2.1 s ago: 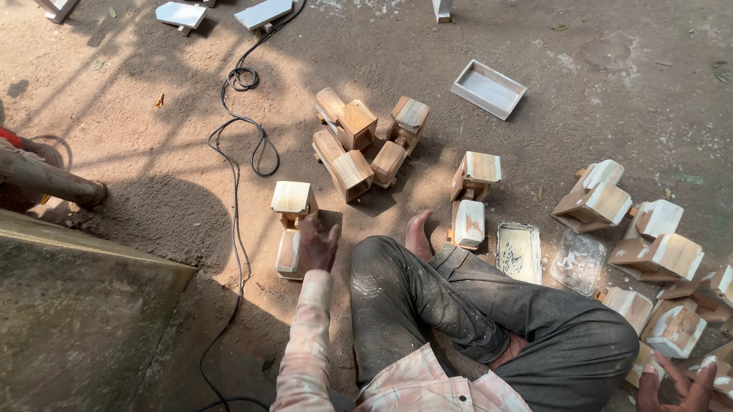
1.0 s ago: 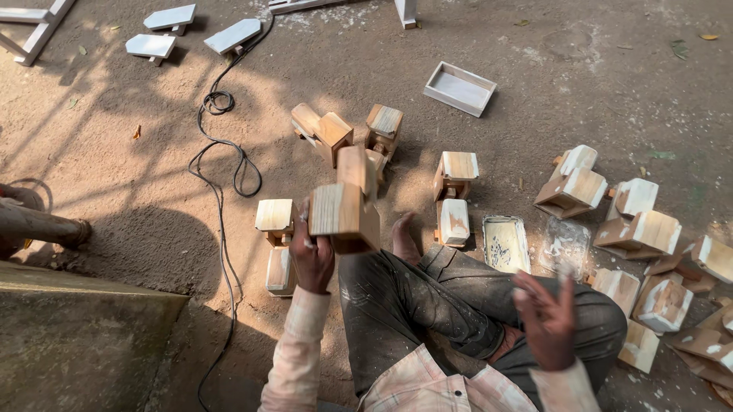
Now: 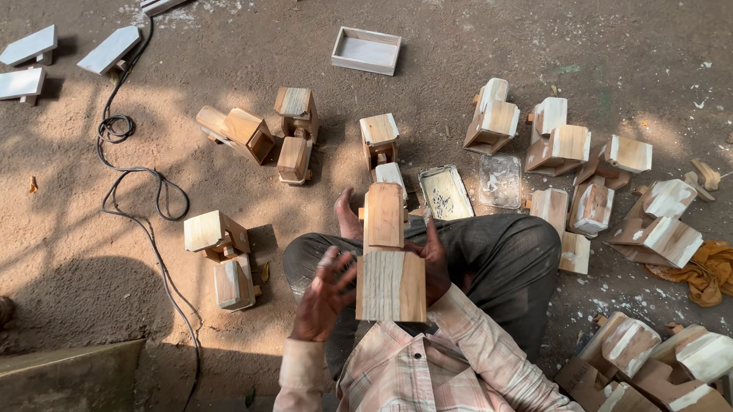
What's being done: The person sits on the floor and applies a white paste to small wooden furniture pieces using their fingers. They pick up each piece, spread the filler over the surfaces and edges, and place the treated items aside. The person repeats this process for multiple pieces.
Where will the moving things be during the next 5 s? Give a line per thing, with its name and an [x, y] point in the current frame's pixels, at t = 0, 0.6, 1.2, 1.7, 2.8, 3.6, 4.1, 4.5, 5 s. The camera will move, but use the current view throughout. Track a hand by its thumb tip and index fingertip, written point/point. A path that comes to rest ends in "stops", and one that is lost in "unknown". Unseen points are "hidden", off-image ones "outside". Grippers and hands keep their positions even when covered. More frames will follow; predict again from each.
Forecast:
wooden toy truck: [388, 256] [354, 257] [341, 264] [354, 265] [365, 262] [374, 247] stops
left hand: [332, 280]/[340, 242] [368, 218]/[364, 199] [356, 257]/[375, 247] [358, 255]/[381, 246] [350, 254]/[377, 245] stops
right hand: [400, 242]/[426, 212] [415, 205]/[459, 172] [427, 224]/[452, 160] [410, 208]/[433, 172] [413, 194]/[416, 171] [417, 278]/[400, 257] [423, 255]/[404, 253] [425, 260]/[400, 257] [425, 251]/[405, 242]

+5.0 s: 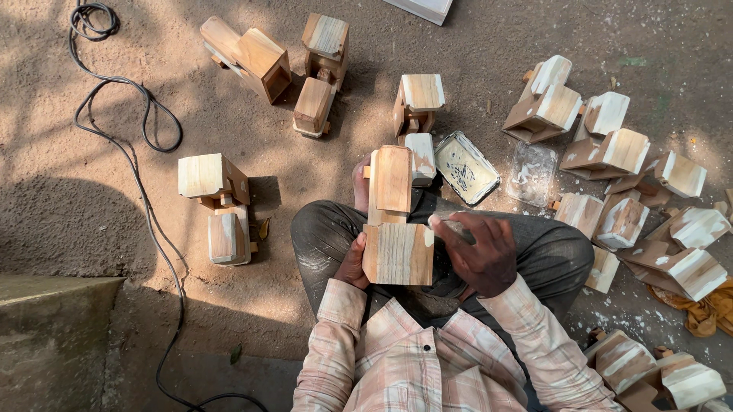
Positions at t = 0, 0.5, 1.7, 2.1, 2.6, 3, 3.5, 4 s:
wooden toy truck: [395, 220] [391, 223] [396, 236] [393, 228] [394, 220] stops
left hand: [363, 224]/[396, 214] [358, 223]/[392, 213] [365, 235]/[397, 230] [363, 229]/[394, 224] [363, 225]/[394, 216] stops
right hand: [449, 237]/[434, 226] [469, 196]/[476, 169] [459, 170]/[443, 150] [462, 193]/[458, 171] [448, 257]/[432, 249] [450, 258]/[433, 256] [446, 254]/[428, 249] [453, 263]/[433, 257]

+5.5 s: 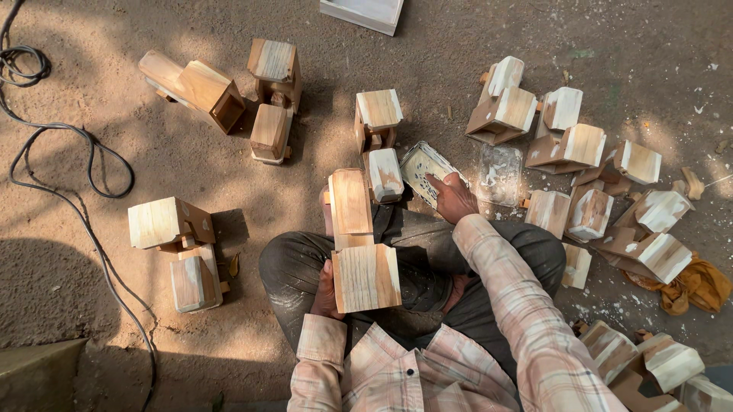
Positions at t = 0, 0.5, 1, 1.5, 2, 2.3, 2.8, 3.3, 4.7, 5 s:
wooden toy truck: [361, 244] [365, 250] [364, 244] [363, 236] [365, 237] [366, 237] [367, 239] [364, 237] [335, 250] [332, 264]
left hand: [326, 249]/[359, 236] [331, 254]/[367, 244] [331, 249]/[363, 239] [330, 247]/[360, 233] [333, 249]/[364, 236] [333, 248]/[362, 235] [334, 250]/[362, 236] [330, 249]/[360, 235] [338, 165]/[332, 145] [373, 208]/[332, 164]
right hand: [436, 188]/[417, 165] [433, 196]/[407, 174] [428, 198]/[421, 179] [424, 283]/[407, 282] [433, 285]/[406, 292] [425, 277]/[402, 274] [425, 297]/[402, 305] [420, 281]/[401, 279] [395, 298]/[454, 243] [412, 272]/[446, 224]

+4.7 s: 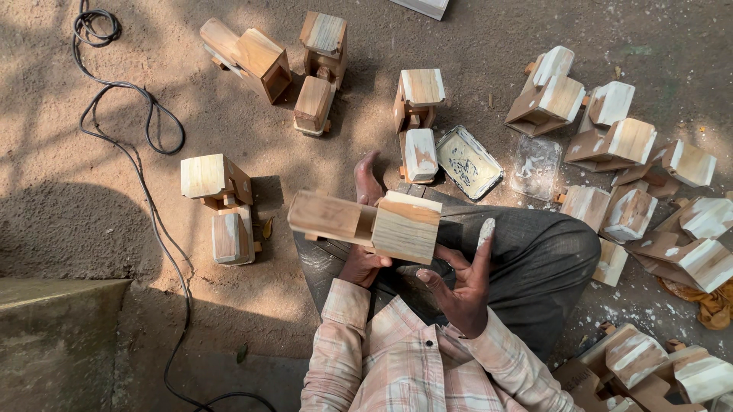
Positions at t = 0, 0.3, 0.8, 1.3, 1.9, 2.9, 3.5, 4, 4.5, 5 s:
wooden toy truck: [366, 223] [364, 234] [381, 239] [392, 257] [385, 251] [386, 254] [385, 256] [385, 253] [372, 248] [376, 258]
left hand: [378, 140]/[373, 121] [411, 180]/[375, 135] [412, 162]/[376, 129] [409, 180]/[373, 148] [406, 241]/[370, 226] [403, 257]/[365, 249] [401, 273]/[361, 270] [398, 281]/[358, 275] [401, 289]/[356, 281] [385, 254]/[413, 299]
right hand: [423, 273]/[487, 226] [441, 251]/[479, 209] [466, 238]/[487, 187] [472, 231]/[495, 174] [434, 268]/[463, 221] [434, 270]/[468, 216] [433, 272]/[463, 212] [435, 272]/[469, 205] [465, 179]/[465, 156] [463, 172]/[446, 147]

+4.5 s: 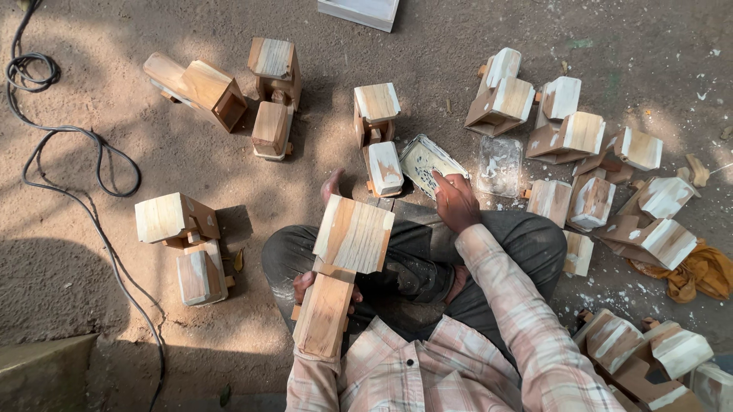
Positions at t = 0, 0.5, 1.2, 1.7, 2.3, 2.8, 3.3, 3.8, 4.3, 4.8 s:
left hand: [377, 307]/[327, 308] [360, 270]/[392, 314] [318, 274]/[364, 274] unknown
right hand: [431, 186]/[428, 163] [429, 178]/[410, 155] [422, 176]/[417, 153] [416, 257]/[415, 230] [422, 250]/[407, 245] [412, 246]/[403, 227] [407, 264]/[399, 243] [406, 273]/[400, 263] [402, 285]/[397, 266] [398, 294]/[396, 277]

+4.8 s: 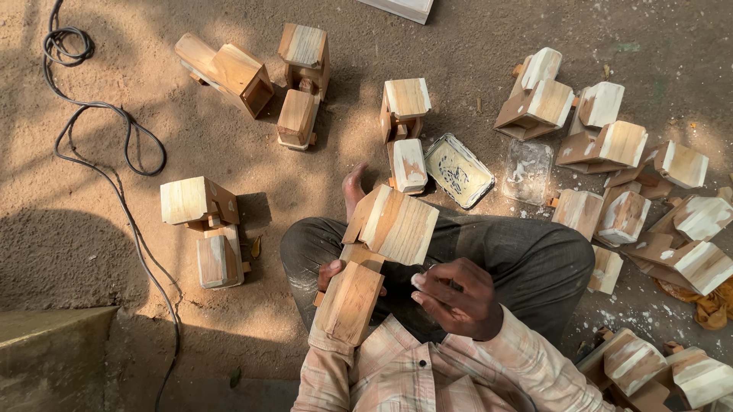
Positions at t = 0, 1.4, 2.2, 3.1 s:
wooden toy truck: hidden hidden [389, 252] [386, 238]
right hand: [416, 295]/[416, 279] [435, 242]/[444, 210] [424, 253]/[483, 195] [441, 227]/[503, 180]

